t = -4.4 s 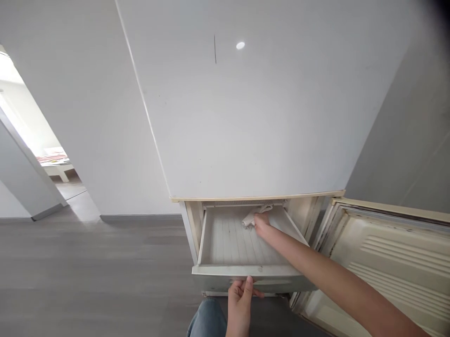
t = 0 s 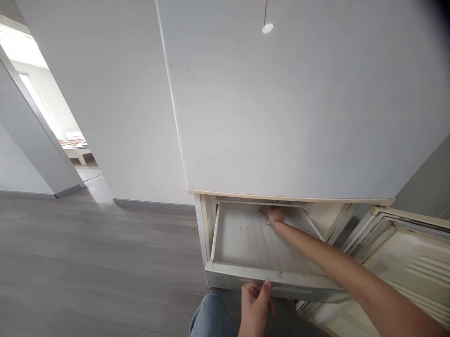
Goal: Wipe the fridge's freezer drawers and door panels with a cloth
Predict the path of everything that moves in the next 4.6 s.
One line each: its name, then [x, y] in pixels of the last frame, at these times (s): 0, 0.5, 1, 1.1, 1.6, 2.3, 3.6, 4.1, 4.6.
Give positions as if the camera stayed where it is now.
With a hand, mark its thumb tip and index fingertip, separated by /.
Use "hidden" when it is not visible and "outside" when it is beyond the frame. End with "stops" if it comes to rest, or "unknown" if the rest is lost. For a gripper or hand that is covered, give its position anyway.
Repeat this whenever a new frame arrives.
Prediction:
white cleaning cloth: [268, 214] [228, 211] [268, 220] [280, 219] [240, 226] [289, 235] [283, 247] [276, 260] hidden
left hand: [267, 277]/[267, 302] [268, 277]/[270, 303] [268, 275]/[271, 302] [269, 275]/[271, 302] [269, 276]/[270, 304] [270, 276]/[274, 301] [269, 277]/[276, 303] [270, 277]/[277, 299] [267, 280]/[276, 292]
right hand: [271, 204]/[269, 209] [225, 214]/[226, 207] [267, 225]/[265, 217] [278, 226]/[277, 219] [232, 237]/[230, 227] [288, 250]/[283, 237] [281, 262]/[270, 255] [280, 270]/[283, 273] unknown

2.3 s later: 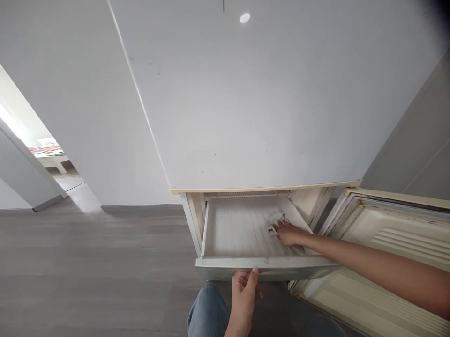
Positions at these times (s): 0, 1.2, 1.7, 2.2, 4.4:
white cleaning cloth: [277, 224] [271, 236] [265, 249] hidden hidden
left hand: [257, 265]/[262, 287] [256, 266]/[264, 289] [256, 266]/[264, 285] [254, 269]/[264, 278] [245, 271]/[247, 272]
right hand: [276, 237]/[272, 226] [269, 250]/[260, 245] [269, 258]/[272, 260] unknown

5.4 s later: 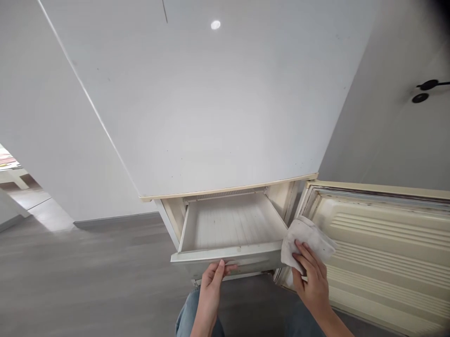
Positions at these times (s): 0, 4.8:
white cleaning cloth: [305, 243] [262, 228]
white freezer drawer with translucent front: [233, 234] [230, 211]
left hand: [222, 261]/[228, 269] [211, 296]/[214, 286]
right hand: [293, 264]/[290, 255] [267, 240]/[260, 229]

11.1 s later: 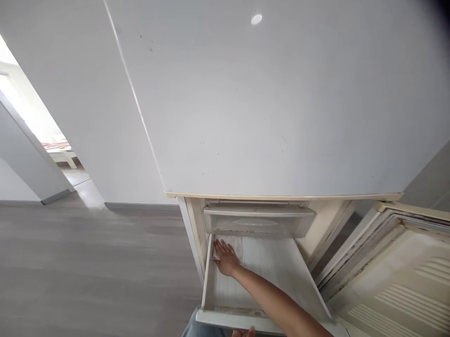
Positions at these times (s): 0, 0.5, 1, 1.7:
white cleaning cloth: [229, 247] [272, 246] [237, 250] [269, 260]
right hand: [217, 259]/[215, 242] [263, 245]/[265, 238] [227, 260]/[225, 246] [263, 272]/[257, 256]

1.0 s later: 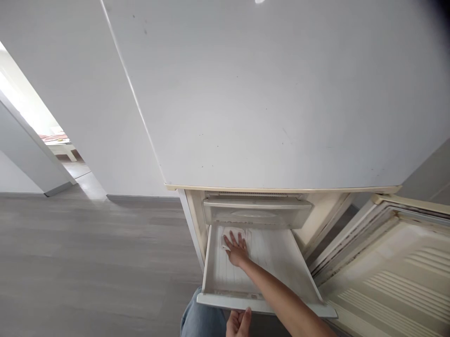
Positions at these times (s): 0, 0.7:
white cleaning cloth: [236, 240] [267, 249]
right hand: [226, 250]/[225, 236] [261, 260]/[255, 246]

